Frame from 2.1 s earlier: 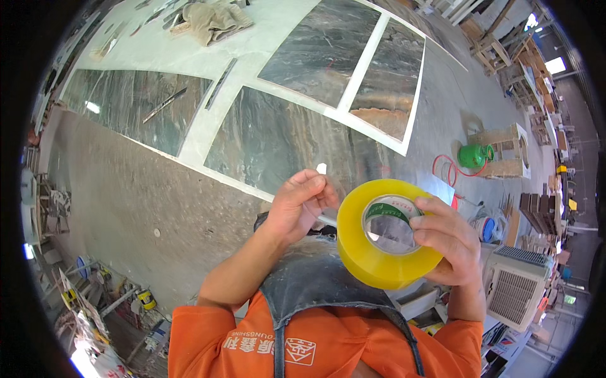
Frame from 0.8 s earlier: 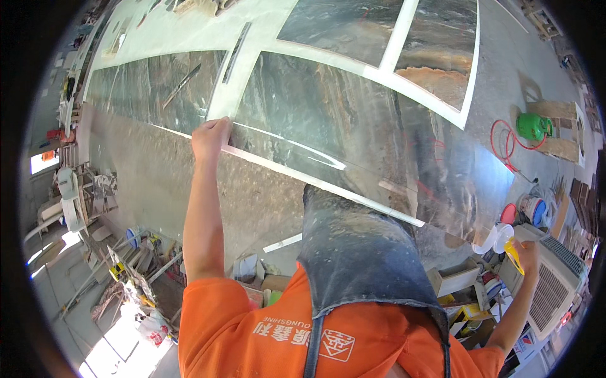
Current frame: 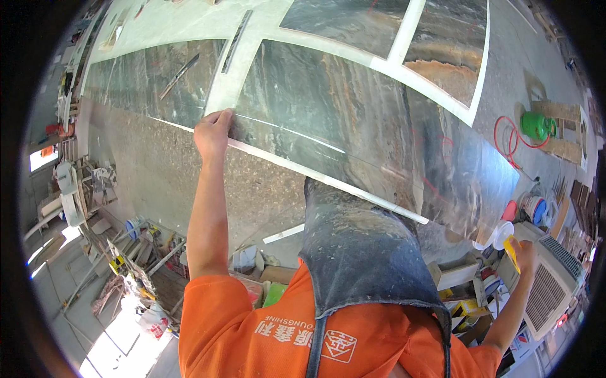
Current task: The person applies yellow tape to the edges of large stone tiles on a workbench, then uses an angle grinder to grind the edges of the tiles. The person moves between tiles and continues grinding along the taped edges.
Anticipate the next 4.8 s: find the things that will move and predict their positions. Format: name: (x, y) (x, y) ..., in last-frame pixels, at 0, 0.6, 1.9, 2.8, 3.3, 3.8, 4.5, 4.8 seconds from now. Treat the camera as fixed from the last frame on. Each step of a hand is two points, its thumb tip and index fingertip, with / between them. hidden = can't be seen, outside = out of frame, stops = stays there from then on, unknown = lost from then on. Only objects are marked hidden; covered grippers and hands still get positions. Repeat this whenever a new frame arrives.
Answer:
yellow tape roll: (511, 253) (505, 241) (493, 234) (498, 245) (496, 241) (479, 222) (464, 212) (463, 208)
left hand: (228, 110)/(224, 113) (213, 110)/(207, 110) (232, 107)/(198, 102) (248, 72)/(225, 58) (278, 89)/(257, 69) (489, 196)/(491, 169) (471, 206)/(469, 183) (428, 198)/(408, 178)
right hand: (512, 239)/(518, 252) (504, 235)/(511, 245) (490, 228)/(497, 238) (494, 227)/(499, 237) (492, 228)/(494, 234) (483, 221)/(480, 219) (466, 213)/(460, 205) (465, 202)/(456, 194)

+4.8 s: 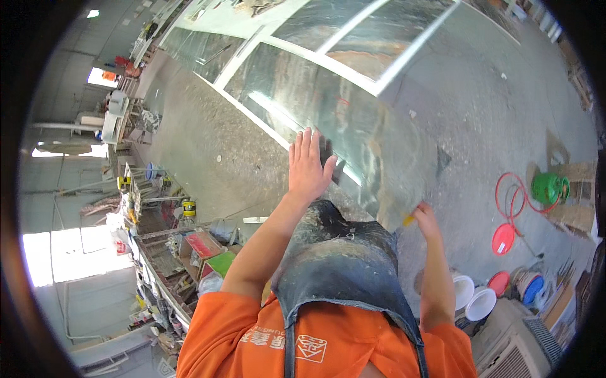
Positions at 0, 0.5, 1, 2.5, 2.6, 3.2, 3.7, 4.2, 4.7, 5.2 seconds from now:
utility knife with dark blade: (214, 56) (214, 56) (226, 47) (229, 91) (229, 91) (229, 91) (217, 120) (212, 129) (212, 235) (272, 296)
left hand: (332, 158)/(313, 132) (280, 78)/(269, 64) (234, 49)/(233, 42) (240, 86)/(250, 86) (241, 86)/(249, 86) (245, 83)/(247, 87) (243, 81)/(244, 84) (210, 106)/(212, 106) (216, 190)/(216, 193) (279, 249)/(277, 249)
right hand: (410, 211)/(405, 204) (469, 257)/(474, 252) (369, 213)/(378, 210) (221, 100)/(231, 103) (221, 100)/(231, 102) (226, 99)/(235, 100) (209, 124)/(217, 124) (209, 122)/(214, 126) (216, 207)/(222, 207) (271, 261)/(279, 265)

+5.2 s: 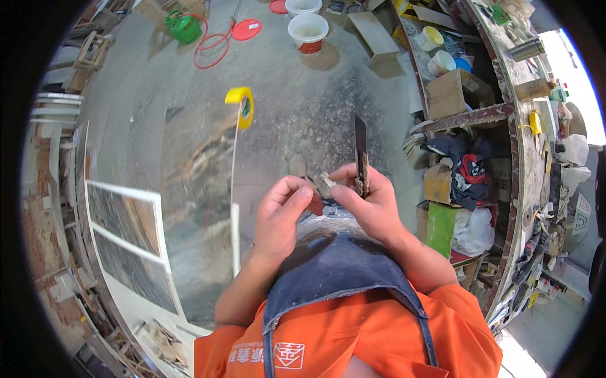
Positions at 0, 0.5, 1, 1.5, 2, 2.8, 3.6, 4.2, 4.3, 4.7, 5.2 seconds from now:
yellow tape roll: (241, 106) (241, 106) (247, 118) (242, 83) (235, 66) (232, 65) (236, 65) (239, 64) (239, 64) (238, 65) (244, 66)
utility knife with dark blade: (362, 157) (319, 95) (267, 103) (250, 112) (246, 125) (245, 118) (228, 130) (240, 116) (239, 115) stops
left hand: (306, 191)/(312, 194) (260, 99)/(258, 92) (249, 112)/(242, 123) (238, 85)/(241, 91) (227, 80)/(233, 76) (226, 75)/(234, 75) (228, 73)/(235, 74) (232, 74)/(239, 74) (232, 74)/(239, 74) (232, 74)/(238, 74) (236, 76)/(242, 75)
right hand: (330, 191)/(332, 179) (289, 112)/(296, 105) (282, 112)/(291, 104) (266, 119)/(269, 116) (254, 130)/(258, 128) (253, 125)/(253, 118) (252, 132)/(237, 116) (253, 123)/(262, 120) (252, 122)/(261, 119) (252, 118)/(259, 116) (256, 116)/(262, 115)

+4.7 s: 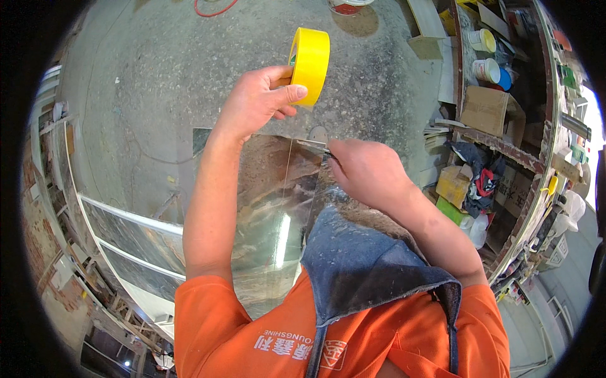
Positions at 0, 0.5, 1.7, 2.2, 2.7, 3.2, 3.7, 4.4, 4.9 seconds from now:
yellow tape roll: (309, 66) (316, 68) (212, 209) (323, 332) (322, 345) (315, 367) outside outside (277, 377)
utility knife with dark blade: (313, 146) (317, 145) (369, 147) (327, 258) (309, 357) (298, 370) outside outside outside
left hand: (306, 88)/(304, 77) (311, 90)/(309, 78) (257, 219)/(239, 190) (342, 320)/(328, 316) (339, 327)/(326, 328) (330, 353)/(322, 362) (321, 368)/(321, 368) (312, 376)/(311, 376) (306, 377)/(306, 373)
right hand: (334, 161)/(342, 158) (339, 160)/(345, 157) (382, 172)/(383, 171) (347, 236)/(343, 232) (308, 329)/(303, 323) (307, 355)/(304, 350) (292, 369)/(290, 367) (296, 374)/(292, 371) (273, 369)/(272, 368)

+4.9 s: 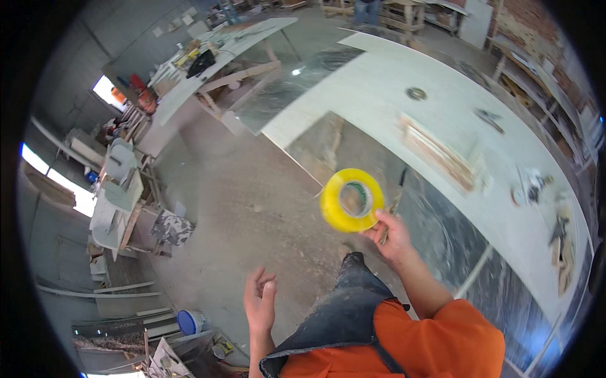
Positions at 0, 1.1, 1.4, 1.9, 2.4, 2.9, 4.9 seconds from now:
yellow tape roll: (352, 200) (395, 113) (366, 99) stops
utility knife with dark blade: (394, 203) (392, 117) (345, 98) stops
corded angle grinder: hidden (214, 51) (214, 51) (214, 51) (214, 51) (216, 55) (232, 4)
left hand: (269, 281)/(262, 268) (189, 166)/(190, 166) (194, 128)/(195, 127) (199, 81)/(201, 83) (218, 58)/(218, 57) (221, 61)/(220, 64) (229, 2)/outside
right hand: (378, 211)/(374, 209) (408, 127)/(423, 130) (365, 92)/(377, 90) (271, 93)/(275, 92) (264, 95)/(270, 97) (253, 83)/(257, 86) (278, 82)/(282, 86)

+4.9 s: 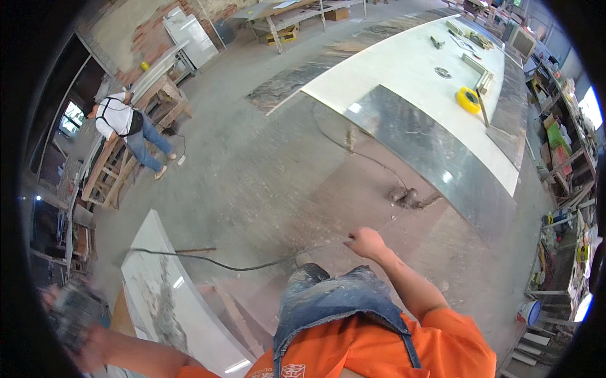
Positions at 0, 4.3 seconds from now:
corded angle grinder: (74, 314) (339, 148)
left hand: (66, 321)/(52, 290) (296, 202)/(338, 189)
right hand: (347, 244)/(352, 240) (431, 305)/(434, 304)

